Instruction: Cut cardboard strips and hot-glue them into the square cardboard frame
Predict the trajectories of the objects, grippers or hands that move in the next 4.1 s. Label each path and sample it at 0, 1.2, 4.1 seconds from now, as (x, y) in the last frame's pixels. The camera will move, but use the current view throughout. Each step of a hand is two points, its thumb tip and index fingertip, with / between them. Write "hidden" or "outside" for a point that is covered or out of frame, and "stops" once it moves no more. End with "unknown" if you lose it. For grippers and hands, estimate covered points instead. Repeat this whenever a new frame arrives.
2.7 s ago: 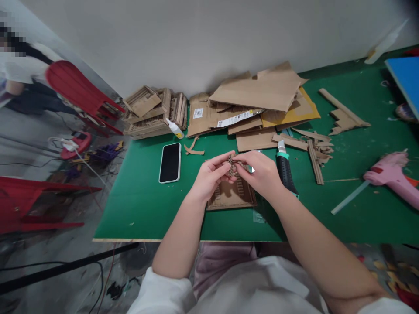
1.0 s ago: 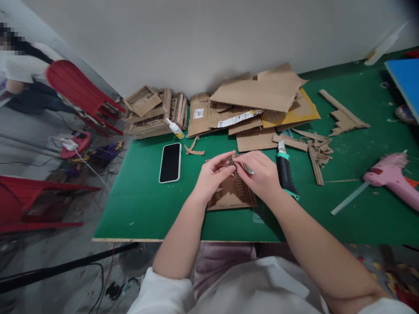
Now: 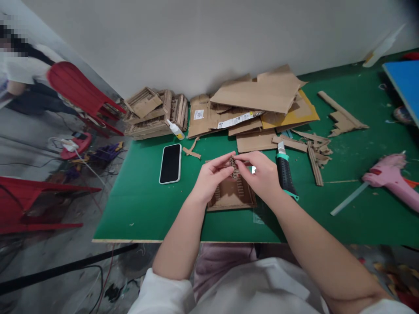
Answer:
pink hot glue gun: (390, 176) (390, 176) outside
corrugated cardboard strip: (233, 165) (228, 166) (210, 205)
left hand: (234, 168)/(234, 152) (229, 167)/(231, 152) (215, 198)/(217, 191)
right hand: (240, 162)/(234, 160) (248, 156)/(243, 153) (384, 203)/(383, 195)

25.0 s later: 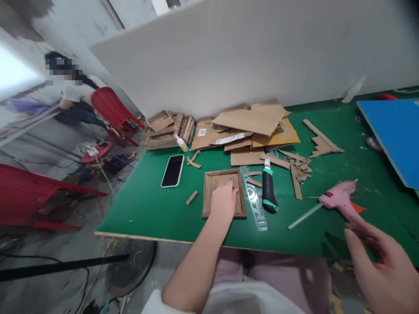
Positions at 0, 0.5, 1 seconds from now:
right hand: (347, 234)/(351, 218) (340, 234)/(341, 225) (336, 234)/(339, 223)

